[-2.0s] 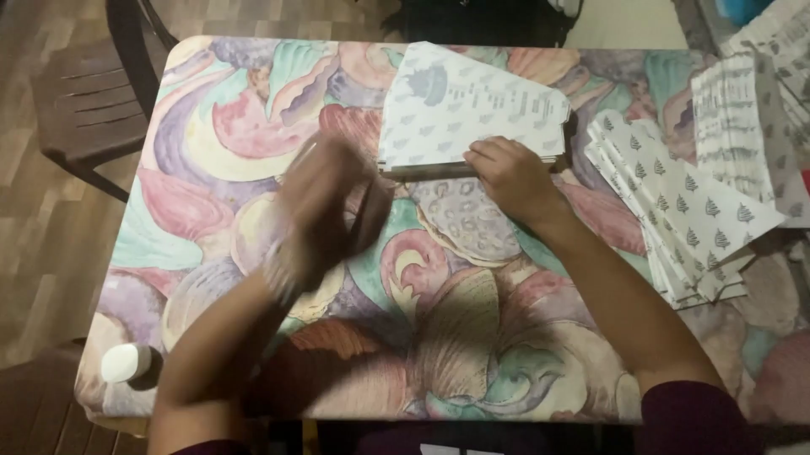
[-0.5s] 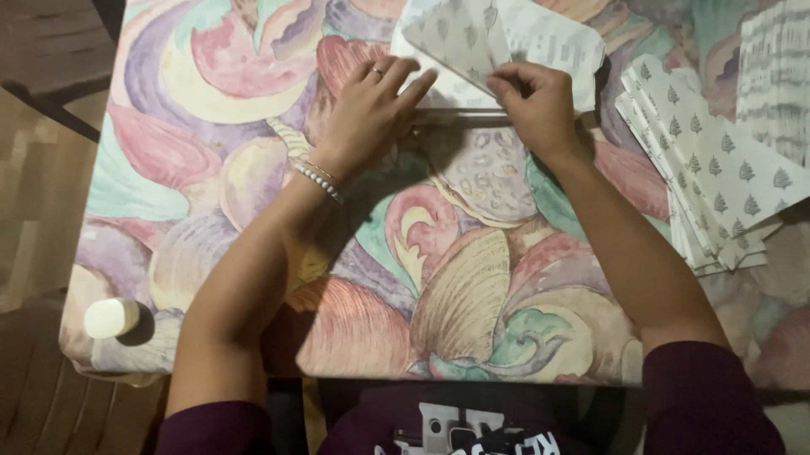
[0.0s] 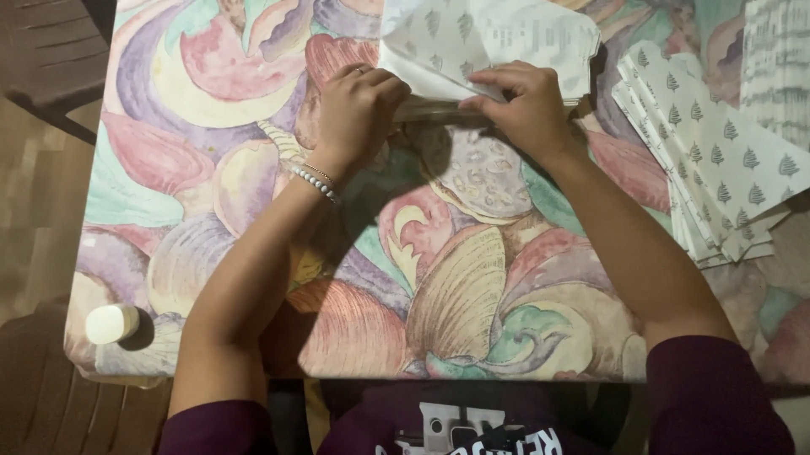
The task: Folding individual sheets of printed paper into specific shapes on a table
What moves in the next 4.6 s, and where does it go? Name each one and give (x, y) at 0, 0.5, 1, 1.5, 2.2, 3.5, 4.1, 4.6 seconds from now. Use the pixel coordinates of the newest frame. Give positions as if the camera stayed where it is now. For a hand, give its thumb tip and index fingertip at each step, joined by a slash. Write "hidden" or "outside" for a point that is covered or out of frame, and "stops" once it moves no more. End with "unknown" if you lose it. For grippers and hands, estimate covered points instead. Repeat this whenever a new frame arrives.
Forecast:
white leaf-printed paper sheet: (475, 44) (478, 54) (478, 50) (490, 86) (465, 173) (470, 140) (474, 148) (469, 127)
left hand: (411, 88)/(404, 106) (409, 89)/(408, 91) (420, 84)/(401, 75) (395, 122)/(410, 117) (417, 155)/(416, 144) (383, 139)/(376, 128) (386, 141)/(384, 127) (387, 134)/(395, 110)
right hand: (465, 97)/(468, 77) (460, 103)/(464, 90) (465, 89)/(464, 84) (503, 159)/(501, 140) (499, 255)/(524, 207) (555, 174)/(583, 120) (543, 164)/(554, 152) (547, 161)/(557, 135)

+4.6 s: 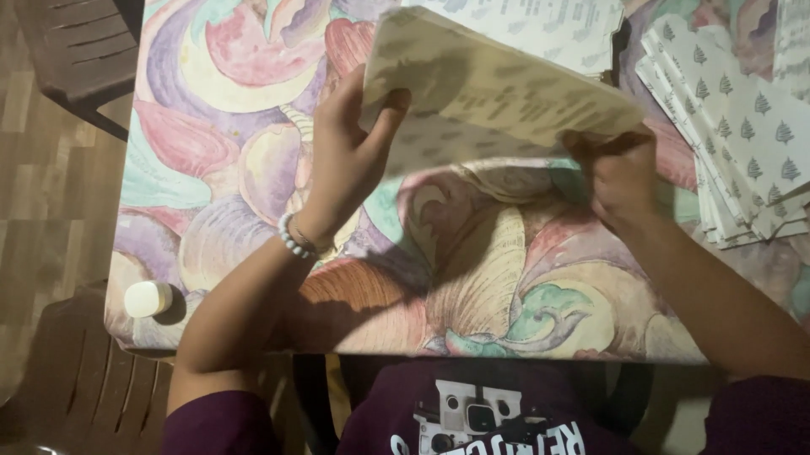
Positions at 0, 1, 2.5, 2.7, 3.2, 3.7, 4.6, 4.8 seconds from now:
white leaf-printed paper sheet: (487, 99) (497, 109) (480, 113) (484, 153) (495, 232) stops
left hand: (407, 105)/(415, 81) (410, 109)/(410, 111) (406, 119)/(411, 107) (410, 148)/(417, 147) (403, 161)/(402, 134) (422, 162)/(428, 164) (429, 172)/(413, 181) (431, 175)/(417, 179)
right hand: (566, 135)/(576, 108) (554, 149)/(570, 111) (513, 65)/(525, 66) (531, 78)/(540, 84) (486, 167)/(488, 162) (485, 165)/(487, 162) (494, 177)/(470, 167) (515, 171)/(453, 156)

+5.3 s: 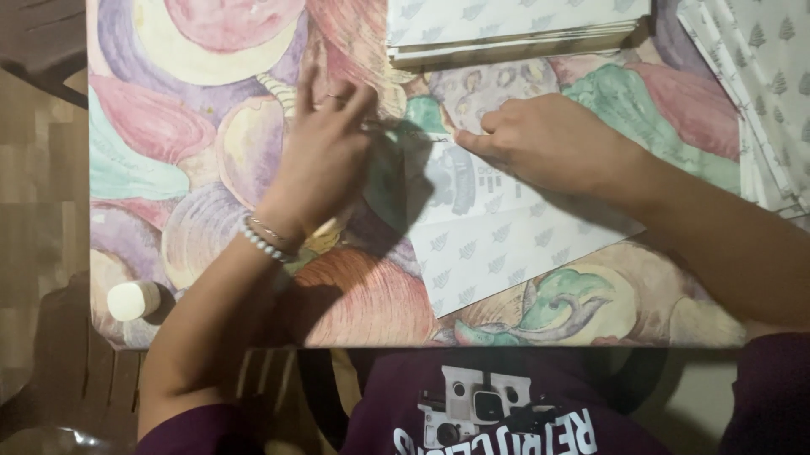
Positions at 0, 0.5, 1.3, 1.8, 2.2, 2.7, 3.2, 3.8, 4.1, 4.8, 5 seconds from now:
left hand: (383, 149)/(388, 149) (457, 182)/(462, 147) (461, 172)/(479, 132) (464, 174)/(480, 134) (464, 179)/(487, 140) (479, 176)/(506, 127) (472, 177)/(501, 136) (502, 174)/(516, 148) (498, 176)/(539, 138) (498, 180)/(554, 150) (491, 182)/(549, 150)
right hand: (515, 139)/(460, 131) (535, 155)/(529, 160) (605, 165)/(549, 139) (607, 162)/(521, 134) (598, 155)/(505, 133) (630, 163)/(545, 133) (618, 164)/(544, 139) (632, 171)/(587, 140) (624, 167)/(586, 145) (649, 158)/(633, 161) (636, 138)/(616, 148)

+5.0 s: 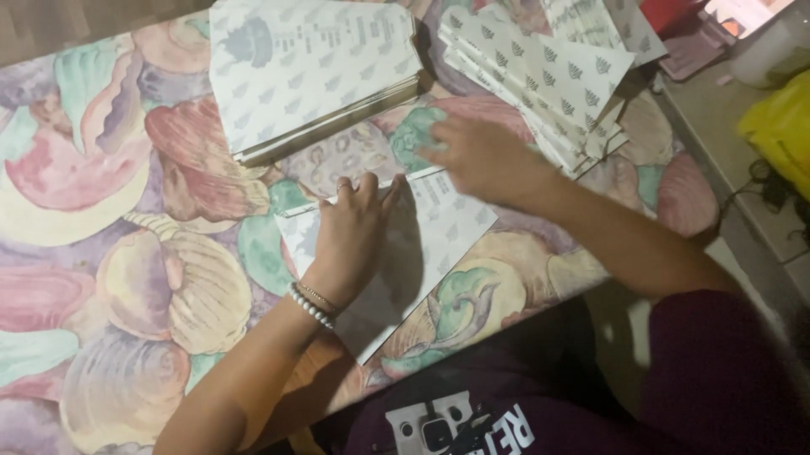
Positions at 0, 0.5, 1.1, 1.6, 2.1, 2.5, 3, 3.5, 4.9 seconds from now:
white leaf-printed paper sheet: (392, 250) (392, 247) (383, 250) (384, 246) (391, 247) (406, 248) (383, 116) (379, 135) (398, 197)
left hand: (362, 229)/(395, 187) (353, 230)/(385, 194) (326, 250)/(326, 204) (318, 252)/(321, 209) (379, 193)/(385, 166) (399, 186)/(396, 173) (318, 143)/(327, 141) (310, 188)/(301, 146) (291, 224)/(299, 224)
right hand: (452, 156)/(446, 167) (467, 157)/(459, 175) (440, 170)/(436, 179) (468, 164)/(455, 175) (497, 134)/(466, 124) (481, 131)/(456, 111) (395, 115)/(396, 38) (401, 113)/(399, 56) (373, 262)/(393, 274)

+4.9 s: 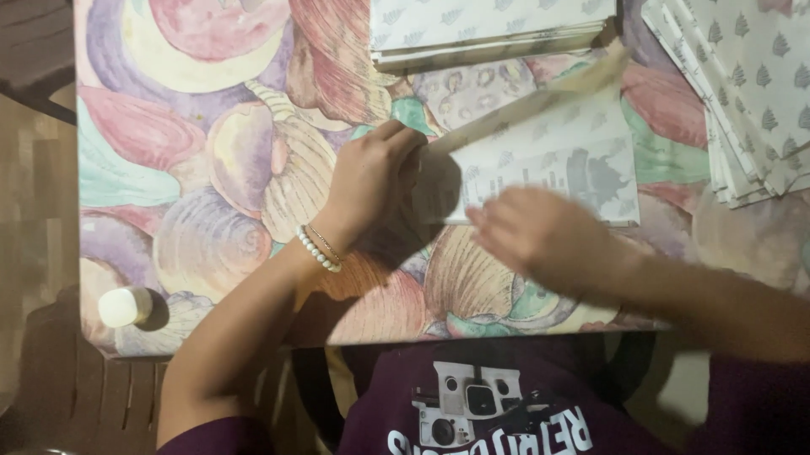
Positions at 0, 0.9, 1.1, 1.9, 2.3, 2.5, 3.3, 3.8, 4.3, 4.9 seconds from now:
white leaf-printed paper sheet: (538, 158) (557, 194) (559, 193) (554, 190) (552, 191) (552, 189) (555, 191) (546, 188) stops
left hand: (411, 147)/(419, 150) (445, 245)/(449, 226) (438, 248)/(447, 226) (426, 249)/(437, 226) (427, 239)/(442, 225) (437, 228)/(440, 221) (425, 262)/(459, 212) (431, 231)/(457, 212) (425, 290)/(481, 224) (450, 242)/(466, 231)
right hand: (486, 218)/(504, 238) (485, 278)/(486, 236) (507, 280)/(494, 257) (525, 231)/(507, 220) (528, 233)/(511, 225) (548, 238)/(533, 225) (534, 238)/(527, 206) (535, 196)/(533, 163) (599, 190)/(625, 194) (612, 232)/(590, 223)

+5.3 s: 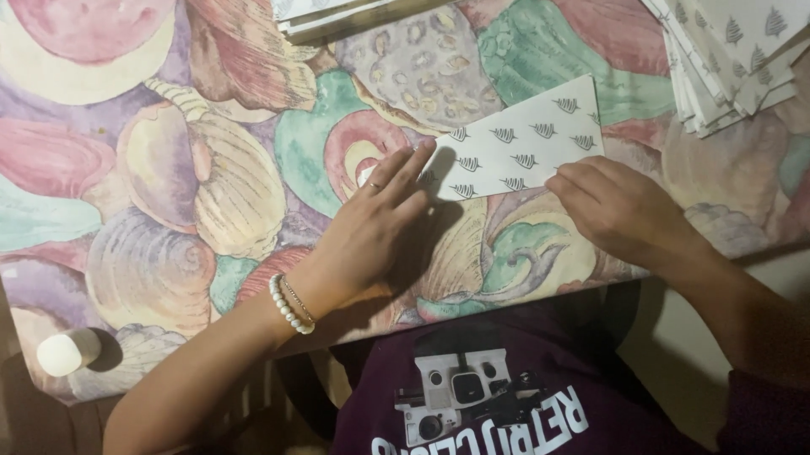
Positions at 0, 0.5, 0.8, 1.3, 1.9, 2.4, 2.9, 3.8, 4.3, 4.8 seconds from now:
white leaf-printed paper sheet: (504, 149) (497, 153) (495, 150) (499, 149) (495, 145) (494, 141) (507, 140) (489, 154) (495, 155) (528, 135)
left hand: (416, 230)/(432, 205) (409, 212)/(426, 193) (409, 209)/(424, 199) (410, 226)/(426, 214) (430, 219)/(429, 204) (413, 204)/(433, 180) (407, 209)/(440, 194) (378, 250)/(399, 198) (391, 199)/(395, 175) (379, 187)/(387, 164)
right hand: (567, 189)/(550, 183) (483, 193)/(468, 126) (542, 130)/(534, 111) (547, 180)/(536, 180) (553, 192)/(536, 183) (480, 170)/(460, 130) (579, 93)/(582, 93) (477, 185)/(457, 137) (529, 109)/(534, 79) (555, 96)/(547, 100)

